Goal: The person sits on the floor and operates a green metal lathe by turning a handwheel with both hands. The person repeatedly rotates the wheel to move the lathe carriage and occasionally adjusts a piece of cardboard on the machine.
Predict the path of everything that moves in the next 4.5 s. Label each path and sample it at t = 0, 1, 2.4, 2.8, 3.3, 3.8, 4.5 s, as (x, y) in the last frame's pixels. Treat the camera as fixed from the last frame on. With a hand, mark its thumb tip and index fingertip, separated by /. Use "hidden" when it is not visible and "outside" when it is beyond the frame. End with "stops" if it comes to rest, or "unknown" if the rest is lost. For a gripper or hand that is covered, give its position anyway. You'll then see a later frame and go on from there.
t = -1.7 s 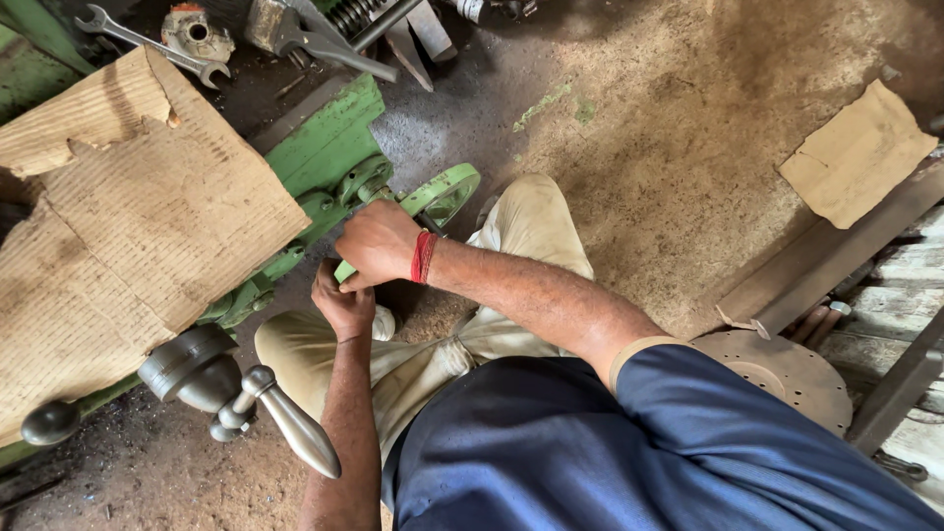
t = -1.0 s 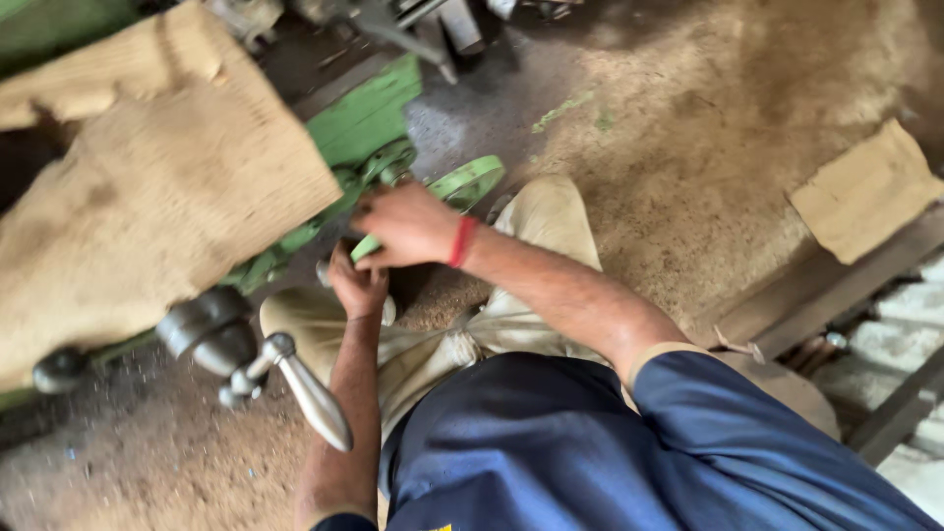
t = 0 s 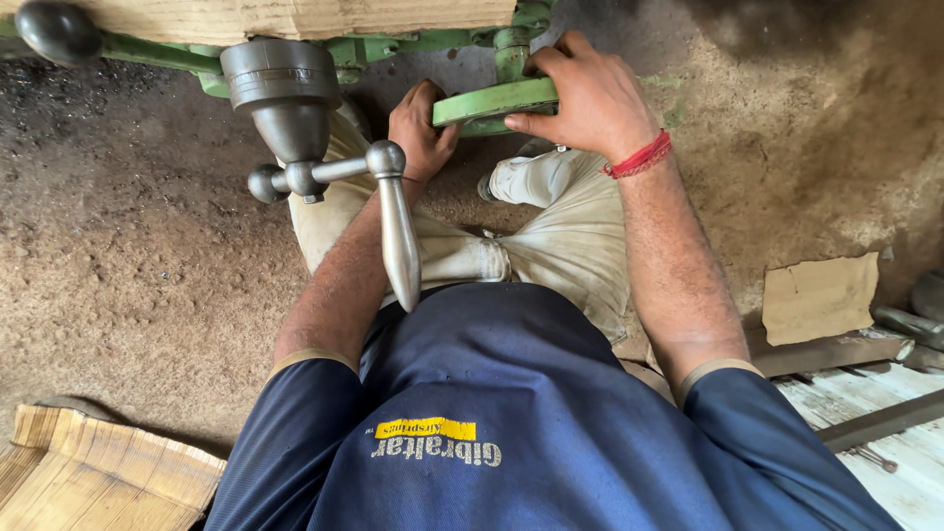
green handwheel: (516, 103) (535, 103) (530, 108) (527, 104) (527, 108) (535, 108) (567, 118)
left hand: (459, 113)/(439, 104) (458, 118)/(442, 106) (454, 118)/(439, 111) (455, 119)/(440, 108) (493, 122)/(476, 89) (492, 125)/(476, 100) (497, 132)/(482, 107)
right hand: (511, 126)/(534, 65) (557, 151)/(594, 144) (514, 127)/(550, 88) (512, 132)/(541, 79) (508, 135)/(540, 84) (511, 138)/(543, 88) (521, 145)/(562, 105)

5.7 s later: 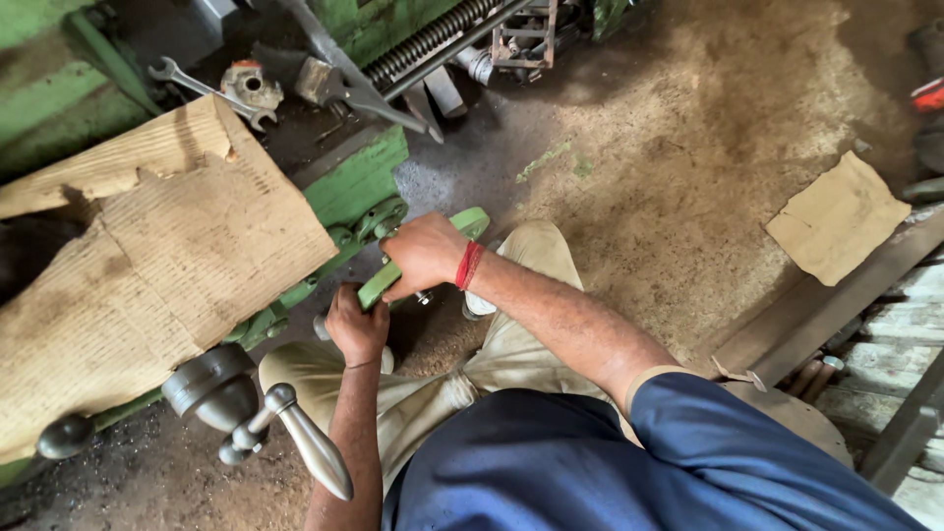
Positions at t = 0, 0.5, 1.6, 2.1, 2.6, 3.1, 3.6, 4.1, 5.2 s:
green handwheel: (422, 257) (417, 257) (386, 272) (399, 266) (418, 272) (418, 272) (419, 272) (418, 271) (408, 277)
left hand: (378, 294)/(362, 288) (379, 301)/(358, 290) (363, 305)/(339, 300) (372, 304)/(350, 297) (380, 308)/(356, 308) (375, 309)/(360, 308) (375, 309)/(359, 309) (374, 308)/(357, 309) (368, 319)/(340, 309)
right hand: (389, 299)/(405, 257) (384, 302)/(400, 261) (364, 313)/(366, 269) (370, 312)/(383, 267) (380, 316)/(396, 276) (380, 316)/(397, 280) (381, 316)/(397, 279) (376, 318)/(396, 279) (362, 327)/(387, 284)

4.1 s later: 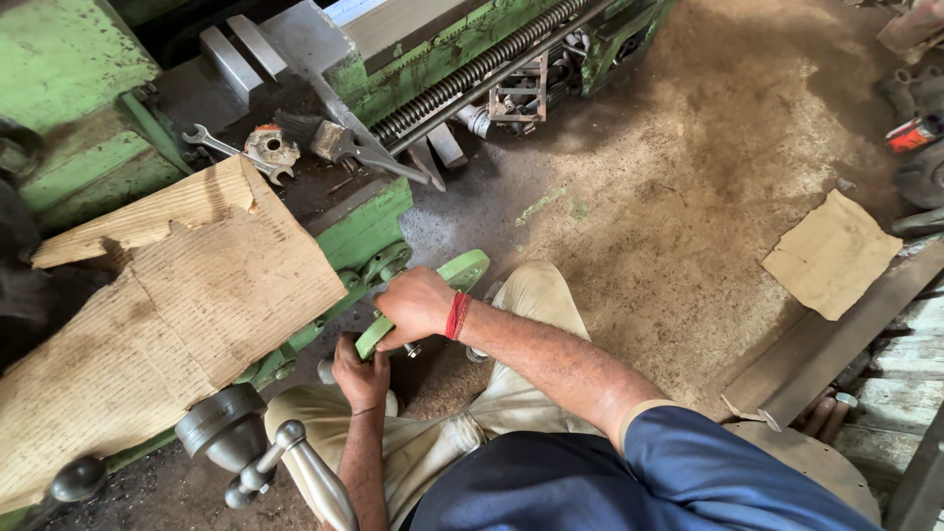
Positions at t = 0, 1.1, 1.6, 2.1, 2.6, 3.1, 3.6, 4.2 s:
left hand: (380, 339)/(363, 341) (373, 351)/(346, 341) stops
right hand: (381, 350)/(400, 310) (368, 359)/(392, 316) (367, 366)/(377, 318) (366, 364)/(378, 321) (368, 360)/(375, 321) (371, 363)/(381, 323) stops

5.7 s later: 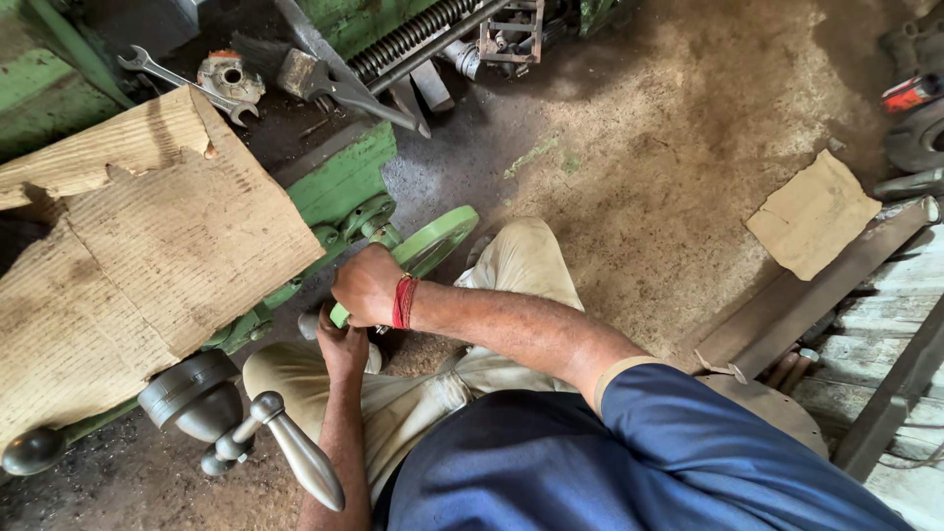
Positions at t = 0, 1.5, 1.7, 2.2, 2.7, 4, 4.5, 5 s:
green handwheel: (407, 263) (408, 270) (420, 266) (414, 292) (412, 297) (410, 289) (427, 286) (422, 294)
left hand: (361, 309)/(352, 300) (398, 321)/(334, 309) (409, 306)/(363, 280) (397, 326)/(372, 305) (398, 336)/(381, 313) (388, 338)/(353, 315) (419, 331)/(375, 314) (407, 355)/(385, 332)
right hand: (360, 316)/(369, 296) (358, 321)/(360, 304) (365, 315)/(368, 305) (379, 338)/(369, 298) (380, 340)/(388, 294) (368, 346)/(373, 298) (384, 344)/(393, 296) (415, 316)/(412, 278)

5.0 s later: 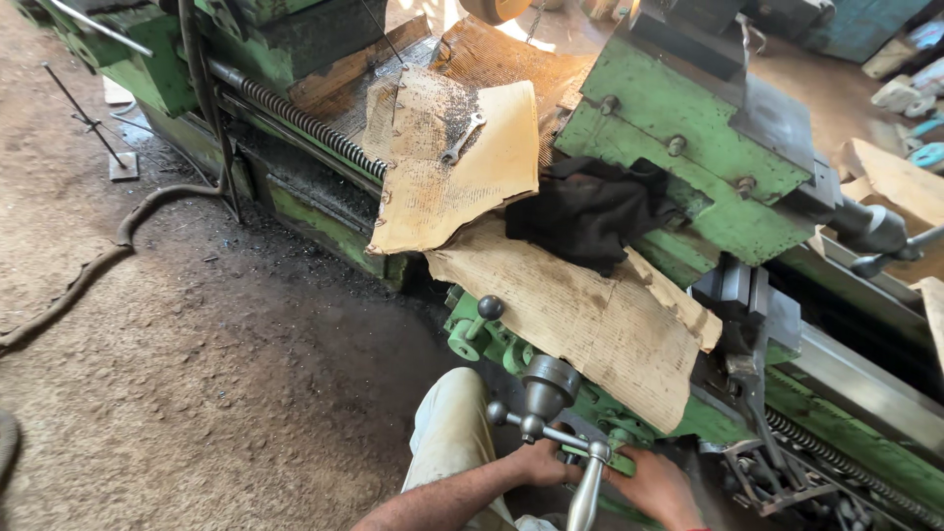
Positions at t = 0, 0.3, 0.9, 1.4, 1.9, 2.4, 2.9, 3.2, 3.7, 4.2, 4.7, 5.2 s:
green handwheel: (627, 472) (620, 472) (628, 473) (627, 461) (621, 455) (619, 452) (624, 450) (606, 442) (608, 434) (624, 448) (628, 449) (617, 449)
left hand: (579, 477)/(566, 443) (582, 479)/(569, 446) (580, 465)/(571, 422) (570, 447)/(563, 404) (565, 441)/(560, 405) (564, 439)/(554, 401) (563, 436)/(559, 409) (553, 429)/(546, 407) (555, 423)/(554, 398) (561, 429)/(554, 400) (510, 425)/(514, 405) (368, 212)/(385, 225)
right hand: (603, 471)/(621, 454) (598, 473)/(614, 457) (591, 462)/(616, 449) (583, 441)/(608, 432) (580, 437)/(607, 426) (581, 438)/(605, 421) (583, 432)/(603, 412) (564, 428)/(590, 416) (565, 418)/(589, 409) (575, 428)/(594, 410) (572, 428)/(593, 412) (567, 425)/(587, 410)

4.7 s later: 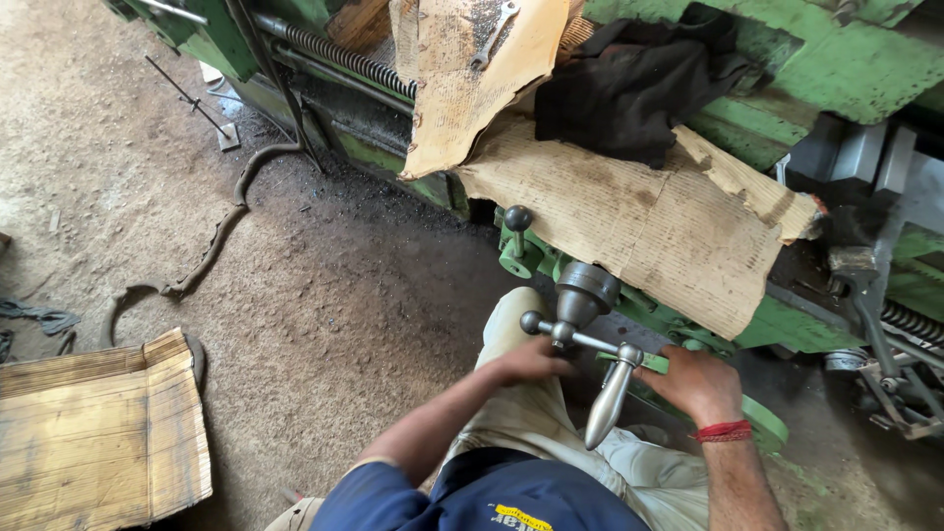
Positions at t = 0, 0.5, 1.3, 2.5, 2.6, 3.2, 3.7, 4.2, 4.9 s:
small cardboard piece with metal shavings: (475, 71) (475, 71) (469, 61) (473, 50) (473, 49) (472, 52) (468, 45) stops
left hand: (569, 371)/(576, 351) (401, 171)/(424, 181) (393, 114)/(383, 101) (419, 114)/(407, 96) (423, 111)/(409, 94) (432, 128)/(424, 118) (409, 138)/(405, 134) (504, 310)/(511, 305) (658, 384)/(649, 320)
right hand: (635, 374)/(662, 357) (630, 371)/(655, 354) (630, 372)/(656, 358) (617, 370)/(652, 359) (617, 369)/(652, 360) (615, 369)/(649, 363) (613, 368)/(647, 361) (607, 367)/(639, 369) (638, 336)/(658, 320)

